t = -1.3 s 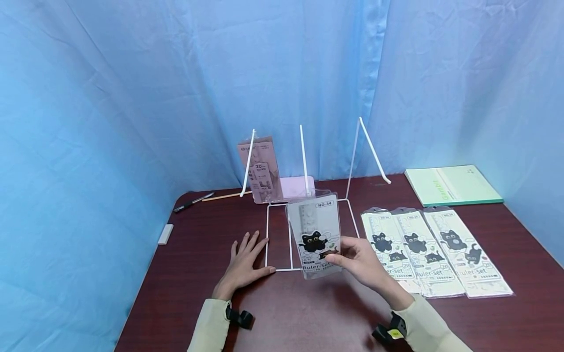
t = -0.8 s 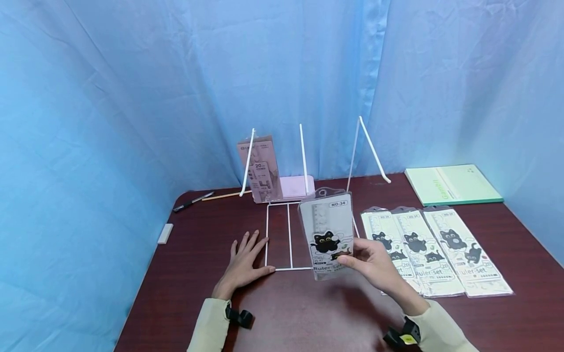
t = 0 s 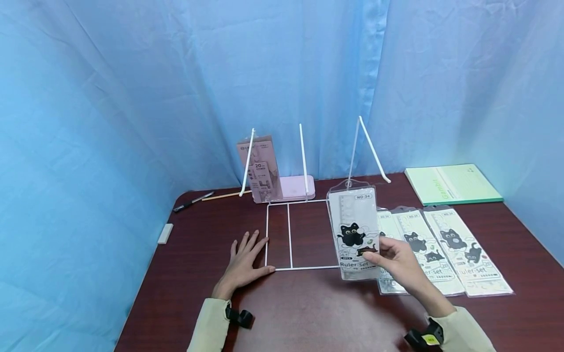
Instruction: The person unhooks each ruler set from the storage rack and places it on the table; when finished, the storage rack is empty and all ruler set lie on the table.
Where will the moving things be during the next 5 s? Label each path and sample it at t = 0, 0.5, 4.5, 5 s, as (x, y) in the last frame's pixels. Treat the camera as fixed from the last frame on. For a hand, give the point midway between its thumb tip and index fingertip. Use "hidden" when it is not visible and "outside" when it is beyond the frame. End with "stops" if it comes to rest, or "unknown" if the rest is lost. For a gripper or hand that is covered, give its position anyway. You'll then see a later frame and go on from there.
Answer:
white ruler set with black cat print: (355, 234) (373, 233) hidden hidden
right hand: (365, 248) (383, 247) unknown

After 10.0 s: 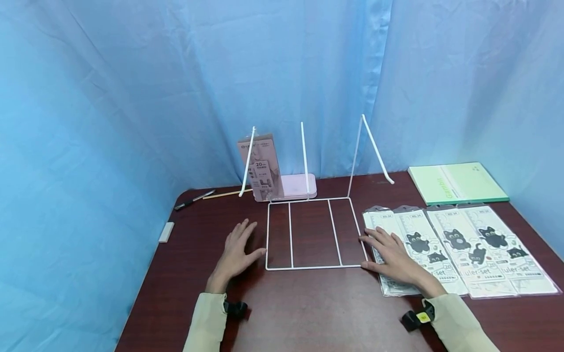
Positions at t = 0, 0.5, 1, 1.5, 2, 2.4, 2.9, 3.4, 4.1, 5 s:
pink ruler set in clear sleeve: (262, 169) (262, 169) (262, 169) (262, 169) (262, 170) (261, 171) (262, 172) (261, 171) (261, 173) (258, 180)
left hand: (266, 234) (260, 206) (253, 190) (256, 187) (256, 188) (255, 191) (260, 191) (266, 188) (269, 188) (266, 195)

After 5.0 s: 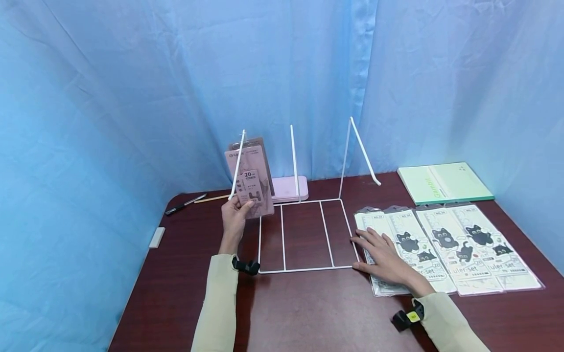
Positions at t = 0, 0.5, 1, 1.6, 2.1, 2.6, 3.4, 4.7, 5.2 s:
pink ruler set in clear sleeve: (249, 183) (249, 186) (248, 189) (248, 195) (246, 199) (245, 203) (244, 211) (241, 224) (240, 230)
left hand: (258, 198) (256, 201) (256, 204) (255, 210) (254, 213) (252, 217) (250, 224) (250, 240) (248, 244)

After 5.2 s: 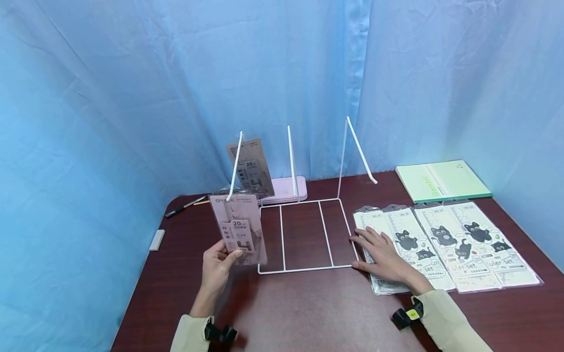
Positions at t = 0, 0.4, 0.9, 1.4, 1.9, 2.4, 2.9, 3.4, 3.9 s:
pink ruler set in clear sleeve: (239, 231) (237, 235) (234, 240) (228, 242) (202, 236) (187, 225) (197, 226) (210, 234) (221, 244)
left hand: (247, 245) (247, 249) (243, 255) (239, 256) (217, 249) (202, 243) (203, 240) (210, 243) (217, 249)

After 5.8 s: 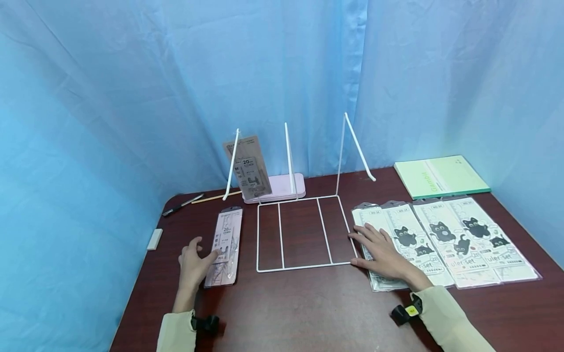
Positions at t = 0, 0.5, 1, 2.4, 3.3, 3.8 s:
left hand: (214, 243) (219, 222) (232, 203) (251, 181) (257, 182) (251, 189)

